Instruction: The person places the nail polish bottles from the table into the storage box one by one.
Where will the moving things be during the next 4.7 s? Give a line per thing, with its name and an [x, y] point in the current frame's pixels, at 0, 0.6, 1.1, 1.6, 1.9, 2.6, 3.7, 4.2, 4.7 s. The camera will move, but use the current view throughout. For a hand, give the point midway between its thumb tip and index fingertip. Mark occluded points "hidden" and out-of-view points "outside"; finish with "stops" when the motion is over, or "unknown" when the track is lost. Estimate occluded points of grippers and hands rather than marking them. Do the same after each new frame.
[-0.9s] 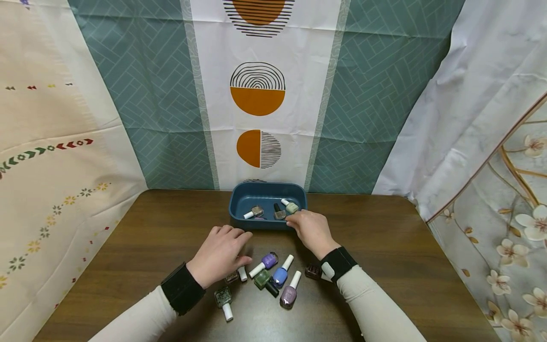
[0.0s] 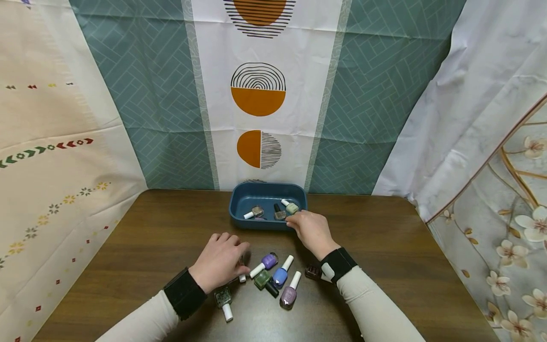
copper glitter nail polish bottle: [242, 276] [240, 269] [241, 271] [241, 270] [243, 267] [246, 247] [251, 217] [251, 209] [249, 207]
left hand: [246, 262] [247, 271] [246, 275] [246, 273] [246, 270] [250, 247] [255, 216] [253, 209] [252, 208]

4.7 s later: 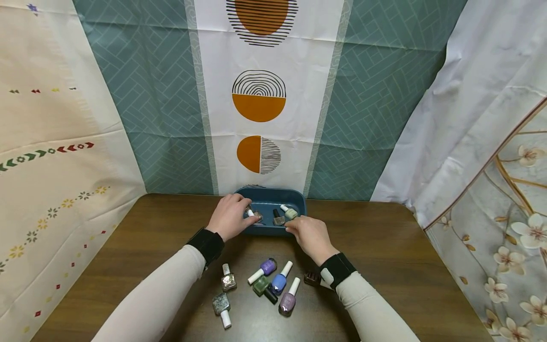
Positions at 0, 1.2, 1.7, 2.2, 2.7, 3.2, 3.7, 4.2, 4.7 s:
left hand: [251, 213] [252, 213] [251, 215] [252, 215] [251, 211] [250, 212] [249, 217] [247, 227] [240, 242]

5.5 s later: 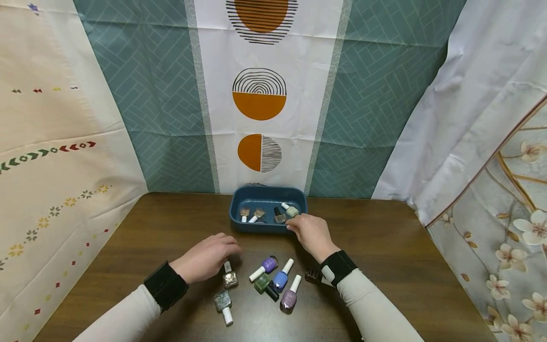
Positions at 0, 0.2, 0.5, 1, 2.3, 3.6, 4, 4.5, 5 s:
gold glitter nail polish bottle: [230, 276] [230, 276] [230, 276] [231, 277] [232, 275] [244, 258] [247, 241] [248, 227] [251, 214]
left hand: [231, 257] [230, 261] [230, 265] [227, 270] [226, 272] [235, 255] [237, 241] [238, 226] [241, 216]

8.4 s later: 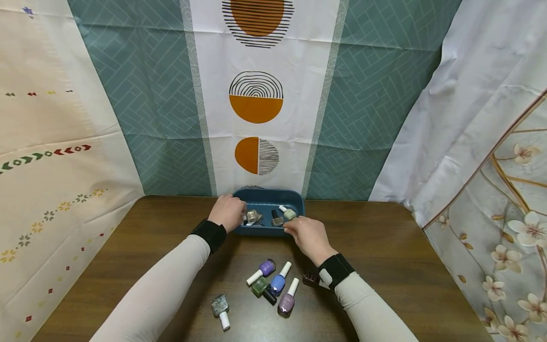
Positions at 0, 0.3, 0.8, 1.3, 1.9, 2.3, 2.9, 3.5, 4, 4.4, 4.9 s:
left hand: [240, 215] [241, 213] [244, 218] [244, 223] [245, 235] [243, 242] [237, 259] [232, 277] [232, 291] [230, 299] [229, 306]

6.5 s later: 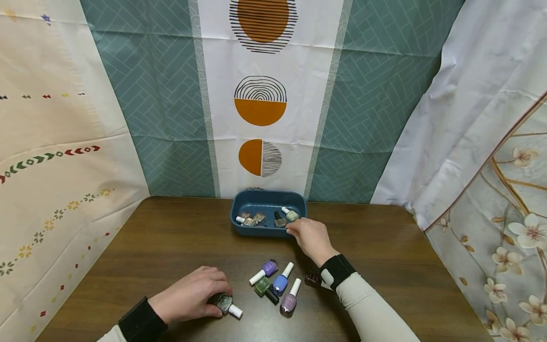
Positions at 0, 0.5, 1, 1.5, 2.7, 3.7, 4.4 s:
silver glitter nail polish bottle: [227, 305] [235, 289] [239, 258] [243, 241] [253, 208] stops
left hand: [225, 309] [231, 292] [236, 263] [239, 245] [248, 211] stops

